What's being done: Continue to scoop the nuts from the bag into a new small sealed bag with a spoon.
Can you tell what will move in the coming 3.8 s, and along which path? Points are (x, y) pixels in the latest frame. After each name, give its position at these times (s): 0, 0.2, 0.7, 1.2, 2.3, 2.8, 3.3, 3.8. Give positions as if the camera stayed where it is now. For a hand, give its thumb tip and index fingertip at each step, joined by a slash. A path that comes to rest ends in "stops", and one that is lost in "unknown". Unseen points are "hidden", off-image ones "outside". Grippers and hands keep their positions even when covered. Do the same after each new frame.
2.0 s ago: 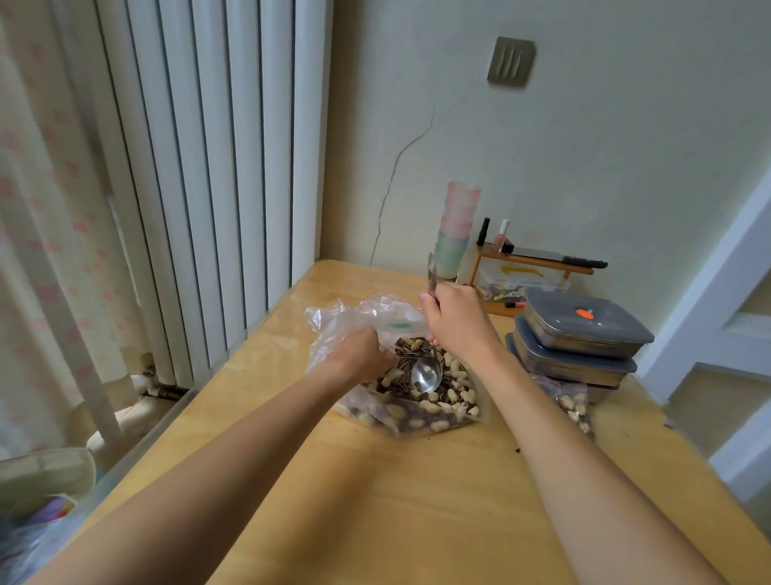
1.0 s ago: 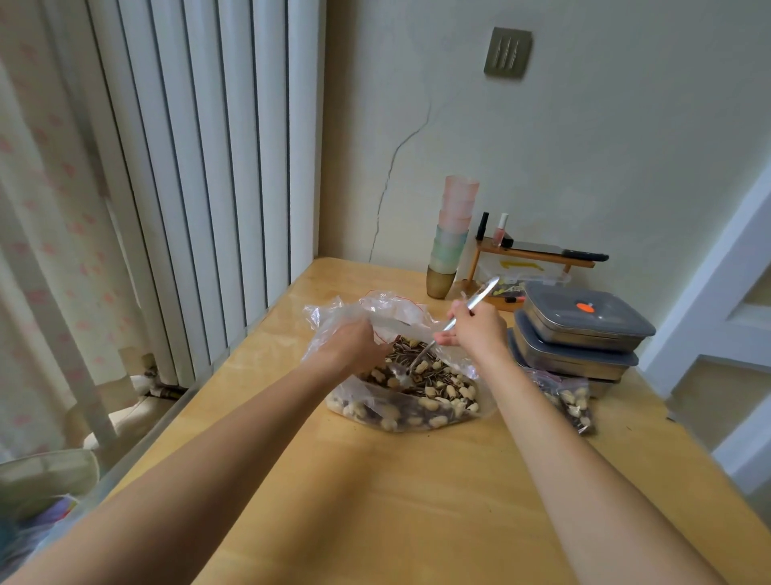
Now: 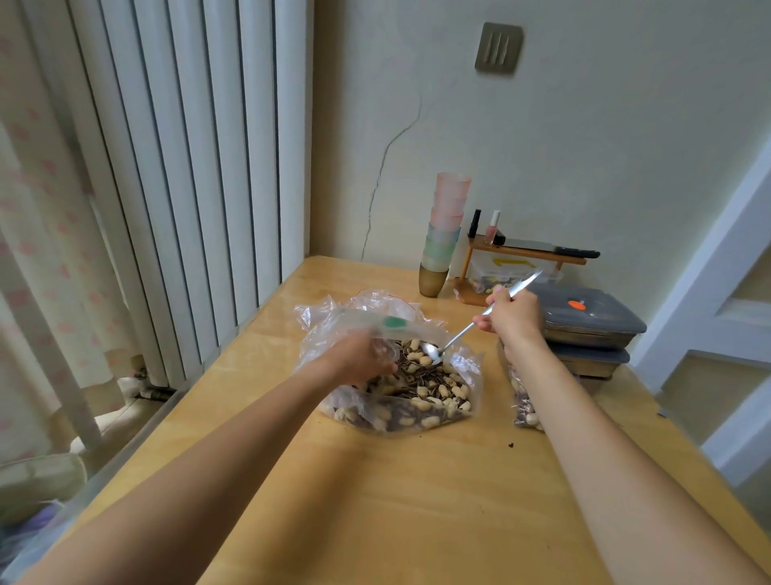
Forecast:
long metal spoon: (477, 320) (479, 313) (459, 302) (424, 285) (434, 319) (451, 324) (439, 339) (448, 334)
left hand: (393, 362)/(389, 350) (409, 375)/(394, 353) (400, 369)/(391, 356) (416, 362)/(391, 349) (383, 346)/(373, 341) (382, 364)/(373, 361) (387, 375)/(370, 369) (389, 377)/(373, 376)
right hand: (503, 293)/(491, 304) (502, 283)/(489, 295) (472, 266)/(466, 282) (422, 250)/(425, 268) (423, 289)/(424, 293) (446, 284)/(446, 299) (438, 290)/(440, 310) (464, 305)/(454, 321)

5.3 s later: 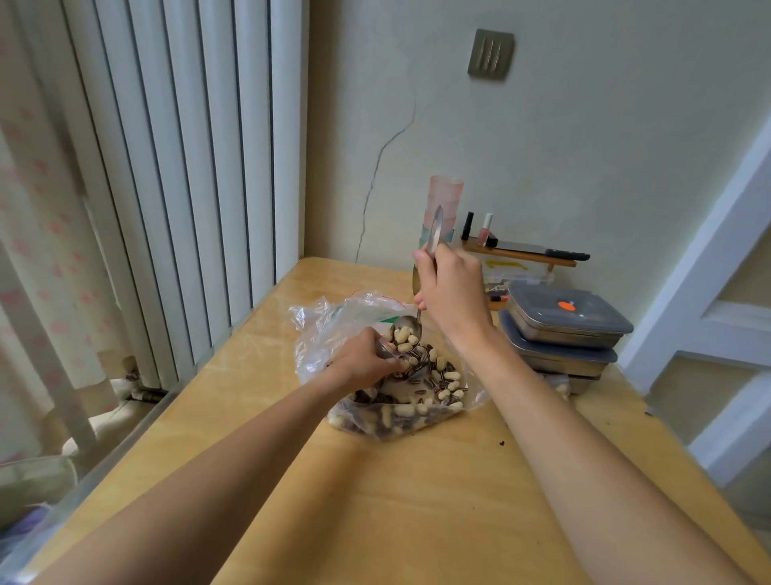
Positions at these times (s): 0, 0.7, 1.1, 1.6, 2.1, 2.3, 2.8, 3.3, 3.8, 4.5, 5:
long metal spoon: (423, 285) (433, 289) (443, 322) (424, 345) (429, 344) (420, 365) hidden hidden hidden hidden hidden
small clear zip bag: (387, 361) (382, 357) (379, 358) (379, 358) (380, 358) (382, 363) (384, 367) (380, 370) (377, 376) (396, 378) (415, 365)
left hand: (405, 362)/(384, 347) (396, 360)/(377, 344) (390, 355)/(369, 334) (390, 355)/(383, 346) (394, 363)/(394, 347) (383, 360)/(377, 364) (391, 369)/(378, 369) (385, 368)/(381, 362) (396, 355)/(391, 367) (393, 356)/(379, 370) (395, 340)/(398, 355)
right hand: (425, 249)/(422, 267) (449, 252)/(442, 274) (463, 287)/(458, 301) (422, 340)/(421, 356) (409, 354)/(408, 376) (411, 353)/(407, 370) (398, 353)/(399, 349) (417, 350)/(399, 345) (410, 353)/(408, 344) (412, 349)/(413, 354) (430, 343)/(430, 345)

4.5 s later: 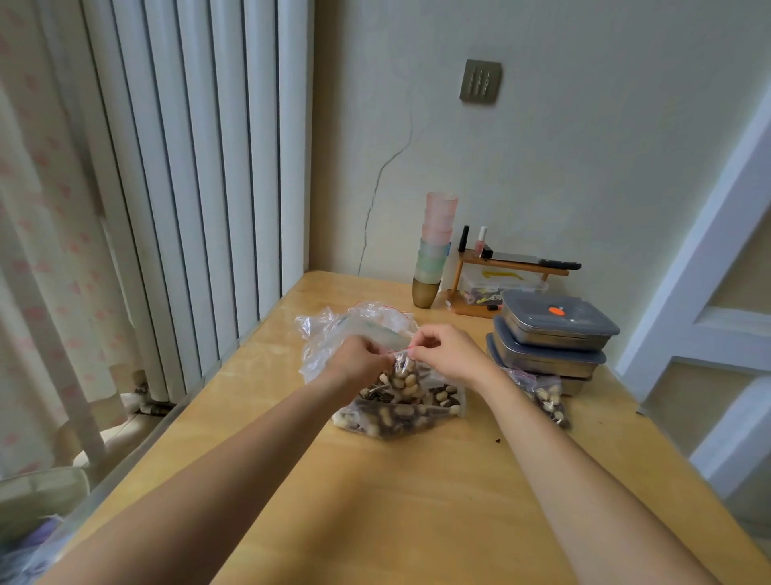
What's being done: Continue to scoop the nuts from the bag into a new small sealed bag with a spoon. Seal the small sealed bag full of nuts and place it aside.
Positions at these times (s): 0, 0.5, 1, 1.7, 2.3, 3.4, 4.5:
small clear zip bag: (398, 381) (415, 369) (507, 407) (528, 417) (537, 414) stops
left hand: (394, 359)/(381, 372) (395, 343)/(398, 357) (483, 390)/(482, 388) (423, 359)/(436, 366) (363, 360)/(369, 350) (399, 322)/(380, 325) (370, 321)/(377, 328)
right hand: (411, 352)/(412, 356) (427, 345)/(428, 347) (526, 390)/(526, 395) (512, 356)/(502, 358) (419, 381)/(411, 379) (397, 363)/(385, 364) (386, 316)/(385, 311)

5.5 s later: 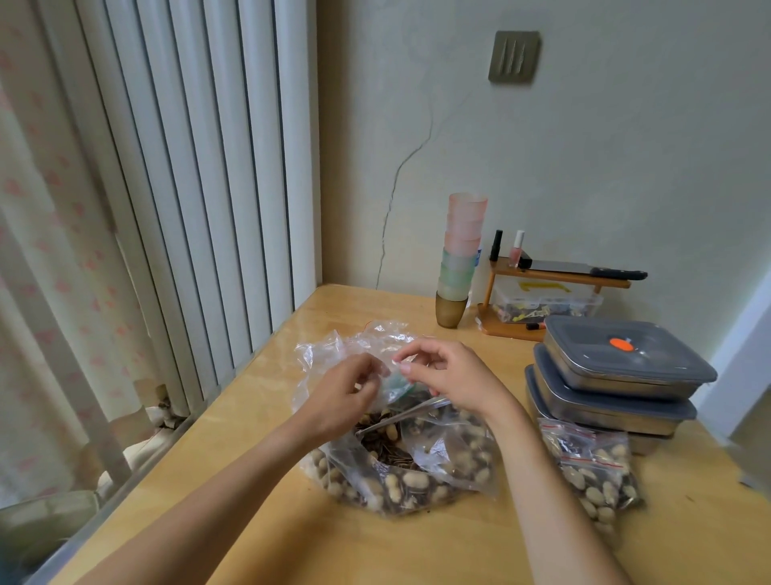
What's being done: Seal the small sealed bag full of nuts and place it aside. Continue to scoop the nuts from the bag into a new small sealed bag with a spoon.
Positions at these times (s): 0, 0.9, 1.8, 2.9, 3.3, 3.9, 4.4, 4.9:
long metal spoon: (407, 415) (421, 404) (452, 342) (469, 330) (458, 340) (437, 341) (432, 352) (424, 361)
large clear bag of nuts: (394, 435) (394, 435) (395, 429) (394, 414) stops
small clear zip bag: (390, 385) (386, 400) (374, 404) (384, 403) (378, 400) (374, 401) (371, 406) (373, 412)
left hand: (378, 375)/(388, 373) (393, 407)/(377, 396) (359, 400)/(359, 392) (372, 402)/(368, 366) (362, 405)/(360, 356) (354, 406)/(360, 388) (350, 411)/(356, 395) (351, 411)/(354, 394)
right hand: (401, 366)/(395, 360) (465, 388)/(466, 385) (446, 327)/(439, 343) (458, 311)/(464, 329) (450, 315)/(448, 327) (434, 323)/(432, 337) (428, 327)/(427, 349) (429, 333)/(426, 356)

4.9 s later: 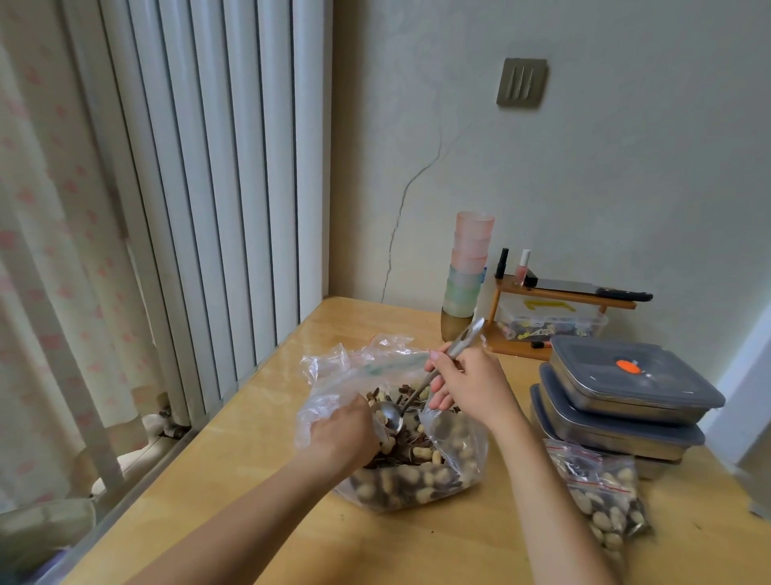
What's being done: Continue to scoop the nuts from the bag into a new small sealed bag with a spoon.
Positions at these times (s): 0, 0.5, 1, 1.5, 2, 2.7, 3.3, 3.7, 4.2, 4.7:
long metal spoon: (430, 378) (455, 385) (471, 375) (464, 366) (424, 358) (421, 353) (425, 350) (411, 347) (440, 357) (445, 354)
small clear zip bag: (377, 428) (379, 417) (380, 417) (395, 416) (400, 414) (394, 405) (394, 406) (388, 403) (377, 406) (379, 387)
left hand: (356, 426)/(359, 409) (375, 418)/(369, 399) (374, 421)/(367, 395) (407, 438)/(390, 399) (422, 434)/(399, 392) (416, 417)/(391, 382) (416, 417)/(394, 382) (414, 400)/(387, 373) (388, 386)/(388, 389) (391, 375)/(372, 371)
right hand: (436, 350)/(432, 373) (470, 363)/(458, 381) (489, 349)/(477, 369) (478, 334)/(468, 357) (409, 337)/(419, 352) (409, 330)/(416, 336) (416, 323)/(422, 333) (403, 325)/(408, 327) (435, 337)/(433, 344) (442, 326)/(445, 347)

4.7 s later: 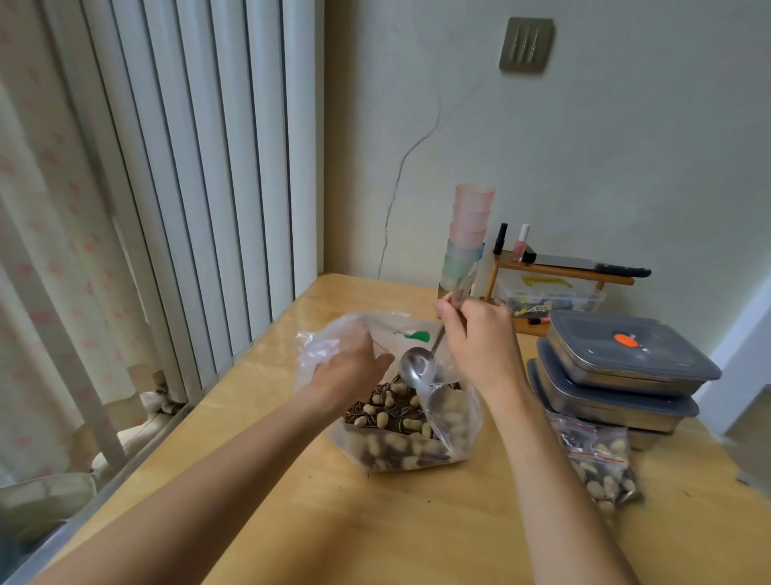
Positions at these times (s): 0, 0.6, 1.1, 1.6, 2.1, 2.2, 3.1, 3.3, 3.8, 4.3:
long metal spoon: (443, 328) (418, 340) (419, 354) (436, 356) (463, 340) (465, 338) (437, 321) (430, 323) (420, 320) (429, 312)
small clear zip bag: (376, 362) (357, 385) (357, 387) (362, 385) (369, 382) (371, 381) (384, 384) (388, 383) (390, 374) (388, 371)
left hand: (388, 350)/(369, 346) (346, 381)/(347, 371) (339, 386)/(344, 380) (360, 382)/(346, 355) (360, 389)/(363, 364) (374, 397)/(372, 367) (401, 397)/(385, 373) (400, 395)/(387, 372) (414, 386)/(387, 353) (411, 378)/(389, 361)
right hand: (441, 300)/(443, 322) (411, 316)/(411, 327) (415, 317)/(418, 346) (445, 331)/(435, 354) (483, 307)/(471, 330) (485, 304)/(471, 327) (434, 291)/(438, 318) (424, 296)/(425, 316) (411, 292)/(418, 299) (427, 284)/(432, 294)

